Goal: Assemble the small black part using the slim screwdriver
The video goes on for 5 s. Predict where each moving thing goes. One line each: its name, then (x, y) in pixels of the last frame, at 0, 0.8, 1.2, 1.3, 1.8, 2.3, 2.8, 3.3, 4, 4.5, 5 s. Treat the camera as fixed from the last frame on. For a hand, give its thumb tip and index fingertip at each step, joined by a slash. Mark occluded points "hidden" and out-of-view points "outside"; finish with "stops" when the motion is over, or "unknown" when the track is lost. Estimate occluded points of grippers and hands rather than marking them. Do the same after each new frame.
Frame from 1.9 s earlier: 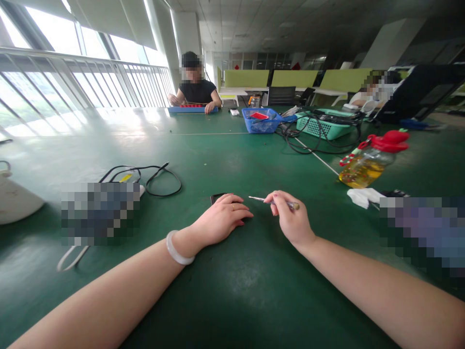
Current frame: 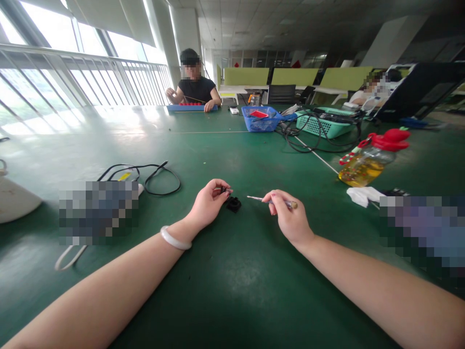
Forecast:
slim screwdriver: (274, 201) (273, 202) (273, 201) (273, 201) (273, 202) (273, 202) (273, 202) (264, 226) (254, 236) (256, 219) (262, 219)
small black circuit module: (225, 191) (234, 199) (236, 201) (236, 202) (239, 205) hidden hidden hidden hidden (238, 195) (253, 209)
left hand: (228, 193)/(229, 187) (234, 201)/(238, 195) (234, 203)/(241, 201) (234, 202)/(241, 202) (232, 200)/(239, 196) (237, 204)/(243, 188) (242, 216)/(244, 196) (240, 212)/(240, 201) (235, 208)/(238, 197) (236, 208)/(237, 195) (235, 208)/(238, 199)
right hand: (272, 193)/(264, 205) (271, 193)/(264, 205) (271, 194)/(264, 205) (271, 193)/(264, 205) (271, 194)/(264, 205) (271, 194)/(264, 205) (271, 196)/(264, 206) (258, 227)/(255, 233) (244, 238)/(247, 239) (250, 223)/(248, 226) (253, 219)/(252, 224)

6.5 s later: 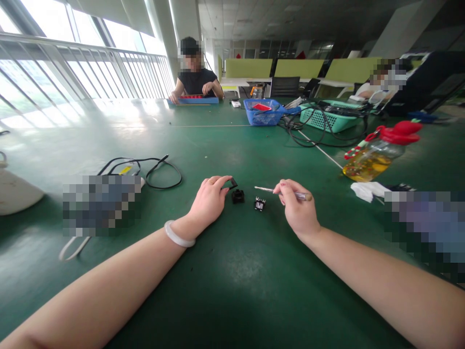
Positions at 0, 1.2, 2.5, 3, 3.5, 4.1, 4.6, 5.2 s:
slim screwdriver: (283, 192) (286, 195) (284, 197) (284, 197) (272, 214) (265, 218) (257, 224) (273, 204)
black rectangular frame cover: (232, 183) (221, 192) hidden (237, 183) (238, 194) (237, 197) stops
small black circuit module: (259, 205) (250, 226) hidden hidden hidden hidden hidden (268, 193)
left hand: (226, 188)/(232, 178) (257, 246)/(258, 222) (237, 191)/(241, 187) (234, 191)/(236, 177) (239, 200)/(241, 181) (238, 205)/(243, 191) (237, 205)/(243, 190) (239, 206)/(242, 185)
right hand: (282, 183)/(276, 196) (289, 181)/(280, 201) (282, 184)/(275, 202) (282, 184)/(275, 202) (266, 211)/(263, 221) (256, 217)/(254, 222) (250, 224)/(249, 228) (264, 199)/(259, 207)

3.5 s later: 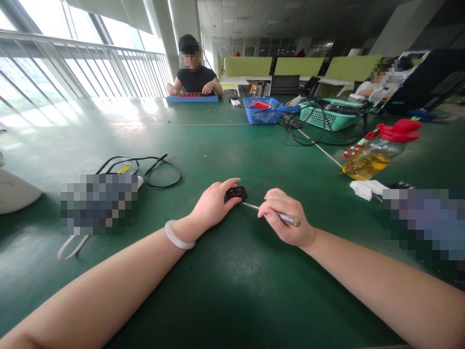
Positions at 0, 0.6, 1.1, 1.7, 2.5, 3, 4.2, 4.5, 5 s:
slim screwdriver: (271, 212) (264, 216) (256, 222) (272, 202) (262, 214) (287, 185) (284, 190) stops
black rectangular frame cover: (237, 193) (236, 196) (236, 196) (237, 197) (236, 196) (233, 181) (214, 189) hidden hidden
small black circuit module: hidden hidden hidden (268, 191) (268, 191) (268, 191) (244, 198) (232, 191) (231, 191)
left hand: (238, 199)/(240, 180) (237, 203)/(242, 189) (236, 203)/(242, 189) (238, 204)/(241, 183) (238, 205)/(242, 189) (230, 187)/(234, 174) (250, 202)/(253, 197) (240, 191)/(241, 186) (237, 191)/(238, 189)
right hand: (266, 210)/(262, 220) (255, 215)/(253, 221) (249, 223)/(248, 226) (264, 198)/(258, 205) (252, 214)/(248, 220) (281, 175)/(276, 188) (282, 179)/(275, 195) (279, 179)/(273, 195) (277, 180)/(272, 196)

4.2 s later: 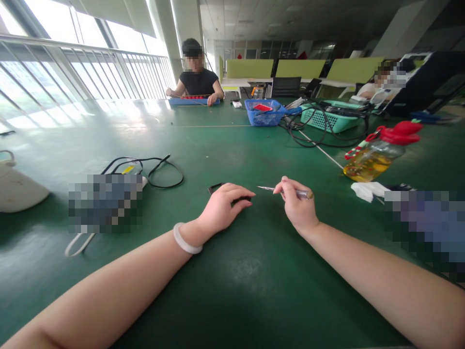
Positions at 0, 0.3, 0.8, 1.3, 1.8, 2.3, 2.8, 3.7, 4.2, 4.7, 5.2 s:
slim screwdriver: (286, 191) (284, 191) (284, 192) (284, 192) (284, 192) (269, 218) (265, 218) (264, 217) (263, 217) stops
black rectangular frame cover: (217, 189) hidden hidden hidden (237, 191) (233, 195) stops
small black circuit module: (246, 199) (234, 191) (233, 192) (234, 195) hidden hidden hidden hidden hidden hidden hidden
left hand: (251, 203)/(255, 198) (241, 191)/(243, 186) (239, 192)/(240, 190) (227, 188)/(231, 181) (236, 195)/(241, 179) (236, 199)/(241, 181) (236, 199)/(239, 184) (237, 199)/(238, 186) stops
right hand: (283, 179)/(276, 195) (281, 180)/(274, 195) (278, 181)/(274, 196) (278, 182)/(274, 197) (278, 182)/(274, 197) (260, 221)/(258, 226) (255, 221)/(254, 225) (253, 219)/(252, 222) (252, 219)/(250, 222) stops

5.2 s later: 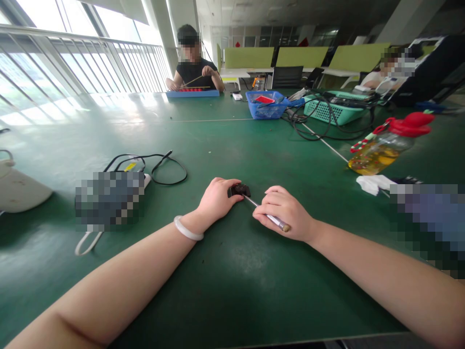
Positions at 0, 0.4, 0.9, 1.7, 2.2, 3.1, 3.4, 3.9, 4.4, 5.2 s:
slim screwdriver: (267, 213) (264, 217) (269, 212) (278, 199) (267, 211) (267, 186) stops
small black circuit module: hidden hidden (245, 186) (245, 176) (245, 176) (235, 183) (234, 184) (234, 188) (234, 186) hidden
left hand: (242, 196)/(241, 182) (242, 198)/(243, 186) (242, 198)/(244, 182) (243, 198)/(244, 184) (244, 201)/(245, 185) (230, 189)/(241, 174) (233, 186)/(240, 180) (233, 182)/(237, 178) (234, 189)/(236, 183) (247, 192)/(252, 188)
right hand: (257, 216)/(256, 219) (255, 220)/(257, 222) (259, 211)/(258, 215) (266, 196)/(264, 202) (258, 213)/(255, 215) (266, 185)/(257, 183) (270, 181)/(261, 181) stops

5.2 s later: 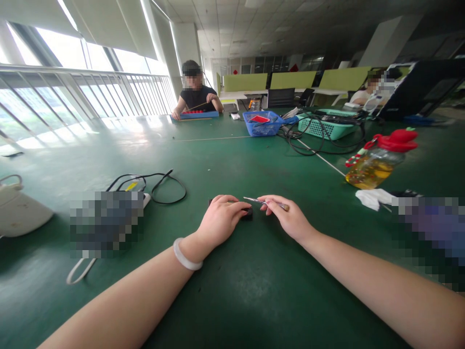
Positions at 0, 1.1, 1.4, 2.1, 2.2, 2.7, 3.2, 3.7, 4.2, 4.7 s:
slim screwdriver: (267, 203) (266, 204) (266, 203) (267, 204) (267, 204) (266, 204) (284, 209) (271, 241) (267, 242) (278, 220)
black rectangular frame cover: hidden hidden hidden (223, 202) (223, 202) (246, 213) (242, 215) stops
left hand: (245, 211)/(250, 206) (239, 208)/(250, 208) (242, 211)/(250, 208) (223, 204)/(228, 191) (223, 204)/(227, 191) (247, 220)/(259, 203) (246, 223)/(248, 199) (246, 222)/(246, 208) (245, 220)/(246, 208) (244, 219)/(245, 201)
right hand: (267, 200)/(258, 200) (265, 201)/(258, 200) (265, 202)/(257, 201) (264, 203)/(257, 201) (264, 203)/(257, 201) (265, 203)/(258, 203) (277, 207)/(271, 211) (261, 241)/(258, 244) (257, 242)/(256, 245) (269, 218)/(265, 224)

